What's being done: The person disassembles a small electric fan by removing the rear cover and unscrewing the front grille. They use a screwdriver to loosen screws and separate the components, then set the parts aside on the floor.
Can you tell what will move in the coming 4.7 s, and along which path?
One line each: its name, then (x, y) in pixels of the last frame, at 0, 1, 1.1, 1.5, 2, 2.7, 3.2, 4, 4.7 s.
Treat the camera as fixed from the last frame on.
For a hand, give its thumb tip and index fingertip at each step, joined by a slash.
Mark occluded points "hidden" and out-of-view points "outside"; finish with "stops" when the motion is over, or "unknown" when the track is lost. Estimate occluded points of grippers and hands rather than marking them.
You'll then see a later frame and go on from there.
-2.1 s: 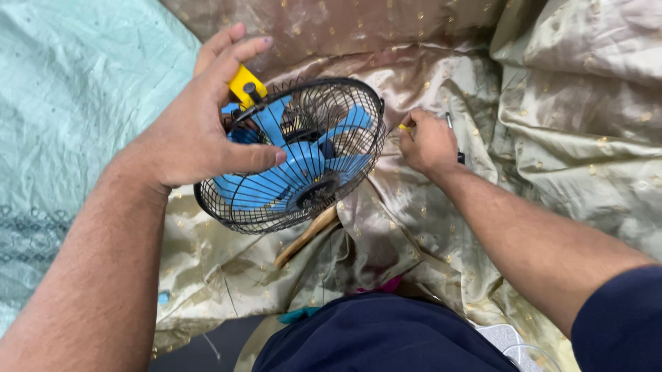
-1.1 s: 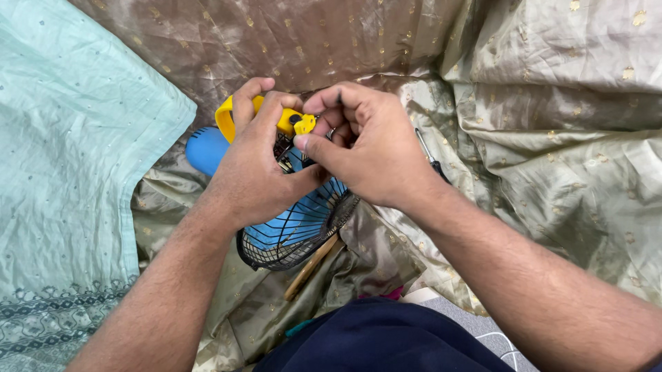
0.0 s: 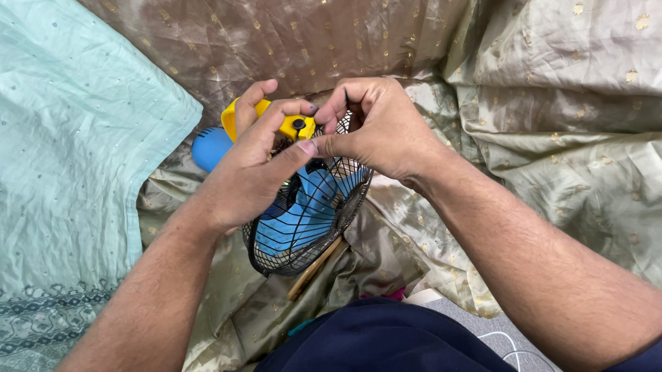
small yellow plastic clip: (308, 130) (303, 126) (303, 126) (316, 115) (317, 121) (313, 109) stops
left hand: (309, 150)/(310, 111) (314, 140)/(308, 103) (316, 154)/(306, 105) (332, 172)/(303, 98) (320, 154)/(283, 82) (311, 139)/(262, 62) (306, 127)/(262, 116) (307, 136)/(282, 89) (301, 122)/(295, 97)
right hand: (312, 150)/(325, 131) (317, 122)/(311, 121) (314, 129)/(309, 123) (307, 132)/(317, 116) (314, 133)/(314, 110) (317, 124)/(322, 107) (309, 129)/(309, 109) (302, 119)/(319, 118) (314, 116)/(322, 109)

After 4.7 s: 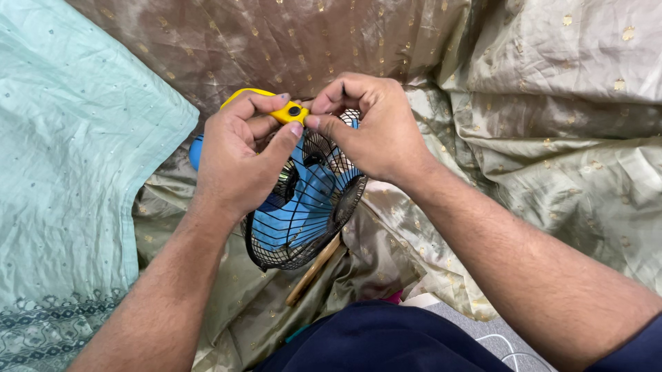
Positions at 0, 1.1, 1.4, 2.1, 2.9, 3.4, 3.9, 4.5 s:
small yellow plastic clip: (303, 116) (303, 116) (296, 132) (304, 134) (303, 122) (314, 120) stops
left hand: (297, 128)/(290, 103) (301, 130)/(293, 116) (297, 141)/(288, 128) (302, 150)/(291, 130) (300, 138)/(301, 111) (315, 133)/(315, 105) (309, 127)/(326, 102) (315, 131)/(317, 106)
right hand: (309, 122)/(317, 115) (313, 123)/(311, 114) (412, 120)/(405, 111) (382, 167)/(383, 163) (356, 137)/(346, 125) (332, 124)/(330, 119) (326, 128)/(327, 121) (364, 127)/(360, 121)

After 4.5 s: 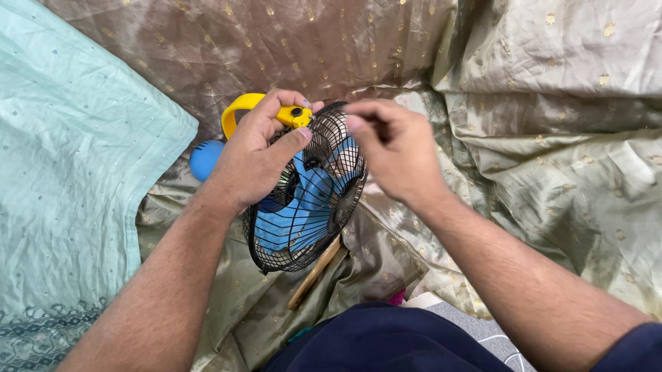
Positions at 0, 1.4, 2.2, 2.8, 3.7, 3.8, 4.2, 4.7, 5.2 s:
small blue fan with black grille and yellow handle: (298, 189) (316, 178) (320, 180) (323, 180) (322, 182) (322, 181) (323, 183) (320, 182) (318, 185)
small yellow plastic clip: (304, 119) (316, 106) (319, 112) (323, 114) (322, 115) stops
black-handled screwdriver: hidden (451, 131) (445, 132) (433, 146) (429, 144) (423, 146) (437, 144) (436, 139) (430, 149)
small metal screw: (311, 119) (327, 108) (329, 112) (332, 115) (331, 115) (329, 114) (332, 117) stops
left hand: (306, 134)/(307, 109) (326, 116)/(324, 99) (328, 123)/(329, 104) (330, 128)/(333, 106) (329, 125)/(331, 107) (326, 124)/(328, 107) (329, 128)/(330, 109) stops
right hand: (355, 128)/(351, 122) (502, 148)/(508, 123) (494, 150)/(496, 125) (483, 158)/(480, 165) (479, 146)/(479, 169) (471, 162)/(476, 183) (473, 160)/(492, 155) (467, 171)/(487, 142) (452, 174)/(476, 180)

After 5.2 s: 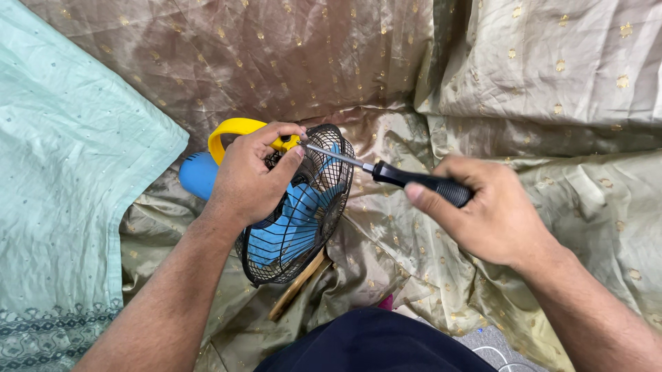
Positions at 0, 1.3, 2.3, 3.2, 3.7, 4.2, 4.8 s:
small yellow plastic clip: (294, 142) (293, 149) (291, 154) (289, 154) (289, 151) (286, 153) (291, 155)
black-handled screwdriver: (391, 174) (381, 187) (372, 194) (376, 186) (375, 183) (368, 196) (376, 198)
left hand: (298, 153)/(301, 136) (299, 157)/(302, 138) (295, 164)/(298, 145) (293, 168)/(296, 149) (293, 162)/(293, 143) (292, 163)/(293, 144) (295, 167)/(298, 149)
right hand: (414, 197)/(437, 203) (386, 210)/(398, 202) (377, 208)/(387, 225) (388, 208)/(391, 189) (395, 210)/(407, 199) (363, 233)/(377, 225) (380, 222)/(391, 221)

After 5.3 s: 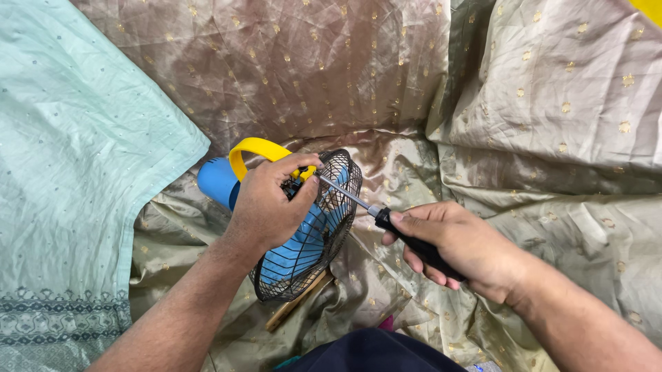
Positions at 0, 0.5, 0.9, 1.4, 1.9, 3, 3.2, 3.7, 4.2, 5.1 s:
small yellow plastic clip: (310, 172) (307, 168) (308, 172) (291, 163) stops
black-handled screwdriver: (388, 219) (381, 216) (385, 218) (369, 217) (369, 221) (373, 211) (373, 215) (375, 220) (375, 209) (371, 212)
left hand: (318, 180)/(320, 161) (312, 179)/(316, 160) (314, 182)/(319, 161) (294, 173)/(277, 134) (296, 179)/(296, 152) (289, 171)/(285, 154) (292, 176)/(286, 156) (294, 181)/(286, 157) (291, 183)/(284, 157) (290, 173)/(289, 158)
right hand: (390, 217)/(384, 246) (389, 225)/(400, 255) (390, 237)/(400, 233) (357, 245)/(367, 242) (370, 218)/(376, 247) (377, 206)/(362, 235) (368, 233)/(376, 235) (377, 208)/(371, 239) (382, 230)/(389, 224) (370, 216)/(390, 243)

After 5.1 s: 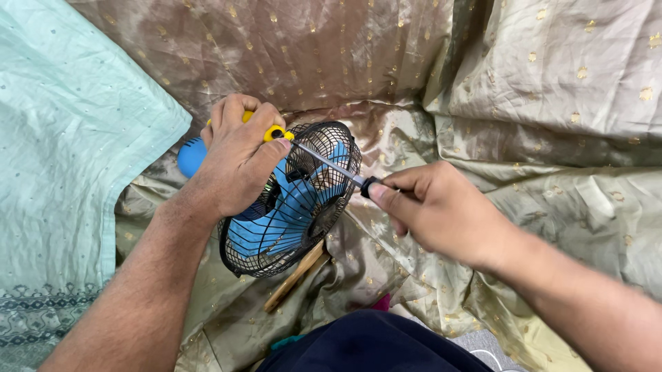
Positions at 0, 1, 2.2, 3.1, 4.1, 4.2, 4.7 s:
right hand: (371, 191)/(392, 220) (374, 222)/(372, 211) (382, 189)/(392, 222) (377, 213)/(382, 210) (381, 193)/(386, 172) (378, 198)/(382, 205) (387, 199)/(386, 170)

